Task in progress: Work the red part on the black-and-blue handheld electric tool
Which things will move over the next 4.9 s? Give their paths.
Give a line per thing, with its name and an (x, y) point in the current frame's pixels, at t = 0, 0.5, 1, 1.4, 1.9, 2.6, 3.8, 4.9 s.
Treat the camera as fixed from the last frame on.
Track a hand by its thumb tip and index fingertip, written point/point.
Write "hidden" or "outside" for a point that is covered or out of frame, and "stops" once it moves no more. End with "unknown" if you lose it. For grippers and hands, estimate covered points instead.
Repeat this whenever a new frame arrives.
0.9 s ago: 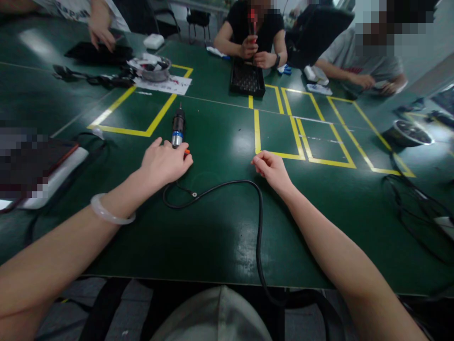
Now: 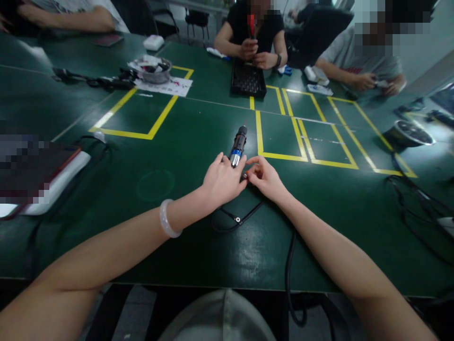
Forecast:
black-and-blue corded electric screwdriver: (236, 156) (233, 157) (233, 155) (234, 155) (234, 155) (234, 156) (140, 117) (192, 144)
left hand: (246, 178)/(244, 156) (237, 181)/(240, 163) (235, 183)/(241, 164) (235, 183)/(242, 164) (236, 183)/(242, 165) (242, 182)/(242, 165) (156, 134)/(150, 126) (205, 160)/(201, 153)
right hand: (248, 175)/(247, 167) (244, 178)/(244, 171) (241, 179)/(244, 176) (239, 180)/(244, 179) (239, 181)/(243, 175) (242, 178)/(241, 177) (257, 163)/(256, 165) (251, 164)/(253, 170)

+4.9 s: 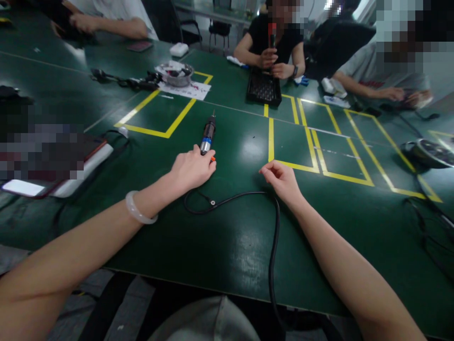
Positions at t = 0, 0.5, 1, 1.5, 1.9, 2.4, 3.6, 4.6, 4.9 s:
black-and-blue corded electric screwdriver: (206, 145) (249, 162) stops
left hand: (217, 161)/(213, 154) (252, 182)/(253, 169) (248, 186)/(252, 167) (244, 186)/(251, 167) (244, 186)/(251, 167) (245, 186)/(252, 167) (245, 186)/(252, 168) (252, 185)/(252, 173) (251, 185)/(251, 171)
right hand: (262, 170)/(262, 176) (250, 182)/(255, 179) (253, 184)/(254, 178) (252, 186)/(256, 184) (252, 187)/(255, 182) (251, 188)/(255, 183) (251, 187)/(253, 181) (256, 184)/(254, 181) (259, 181)/(257, 178)

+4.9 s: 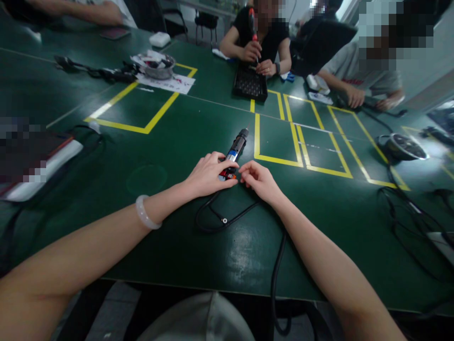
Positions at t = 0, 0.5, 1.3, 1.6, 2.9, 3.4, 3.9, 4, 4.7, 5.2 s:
black-and-blue corded electric screwdriver: (232, 156) (199, 141) (124, 109) (122, 109) (230, 156) stops
left hand: (236, 181)/(237, 167) (204, 162)/(203, 149) (146, 129)/(132, 116) (152, 132)/(133, 118) (234, 176)/(237, 163) (232, 177)/(234, 162) (230, 182)/(234, 160) stops
right hand: (243, 176)/(241, 174) (255, 164)/(256, 165) (253, 166)/(252, 167) (253, 167)/(252, 168) (243, 177)/(242, 172) (245, 177)/(243, 176) (238, 180)/(238, 177) (237, 181)/(238, 178) (235, 181)/(239, 175) (233, 179)/(240, 176)

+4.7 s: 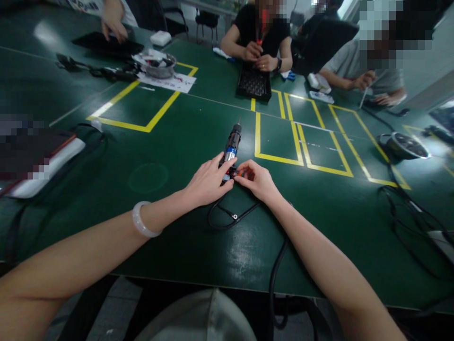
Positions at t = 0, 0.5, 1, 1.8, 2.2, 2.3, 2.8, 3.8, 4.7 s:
black-and-blue corded electric screwdriver: (231, 153) (231, 153) (230, 153) (229, 153) (205, 143) (198, 141) (141, 114) (139, 115) (226, 152)
left hand: (230, 180)/(235, 159) (231, 179)/(235, 159) (230, 179)/(235, 160) (235, 176)/(235, 157) (211, 165)/(210, 147) (204, 162)/(203, 144) (160, 129)/(149, 117) (156, 130)/(148, 118) (234, 172)/(231, 156)
right hand: (235, 178)/(239, 173) (233, 177)/(240, 174) (236, 175)/(240, 176) (240, 174)/(239, 175) (249, 165)/(247, 167) (249, 165)/(246, 167) (248, 165)/(246, 168) (247, 166)/(245, 169) (235, 172)/(236, 168)

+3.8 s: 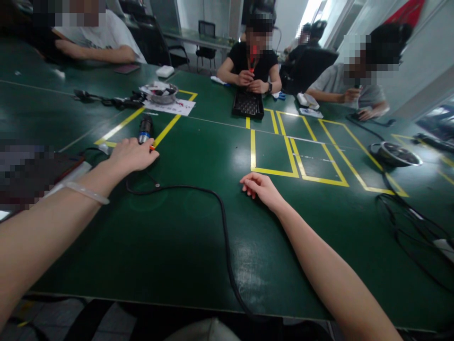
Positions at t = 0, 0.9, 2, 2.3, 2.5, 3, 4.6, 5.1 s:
black-and-blue corded electric screwdriver: (143, 138) (222, 169) (227, 169) (227, 169) (227, 170) (227, 170) (125, 130) (124, 130)
left hand: (158, 150)/(151, 140) (231, 187)/(228, 171) (230, 194)/(233, 175) (230, 194)/(234, 176) (232, 194)/(234, 176) (233, 193)/(233, 179) (144, 148)/(133, 136) (147, 148)/(134, 138)
right hand: (243, 181)/(241, 183) (232, 187)/(232, 184) (235, 190)/(238, 187) (234, 190)/(238, 187) (233, 189)/(237, 188) (231, 188)/(236, 189) (245, 181)/(242, 184) (244, 181)/(242, 184)

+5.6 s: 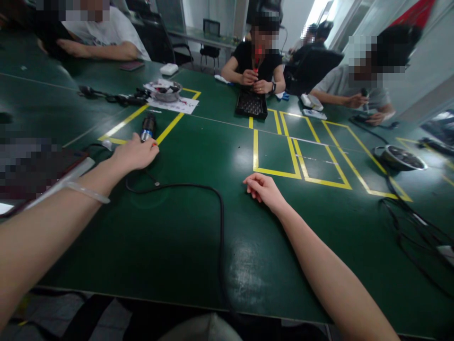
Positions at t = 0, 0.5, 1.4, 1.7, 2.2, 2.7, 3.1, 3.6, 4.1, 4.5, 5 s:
black-and-blue corded electric screwdriver: (168, 144) (214, 164) (231, 170) stops
right hand: (246, 181)/(245, 184) (239, 184)/(239, 185) (234, 193)/(232, 188) (235, 192)/(238, 188) (233, 192)/(235, 190) (233, 191)/(236, 191) (233, 188)/(236, 189) (233, 190)/(236, 189) (234, 191)/(233, 181) (238, 195)/(232, 173) (246, 189)/(239, 174)

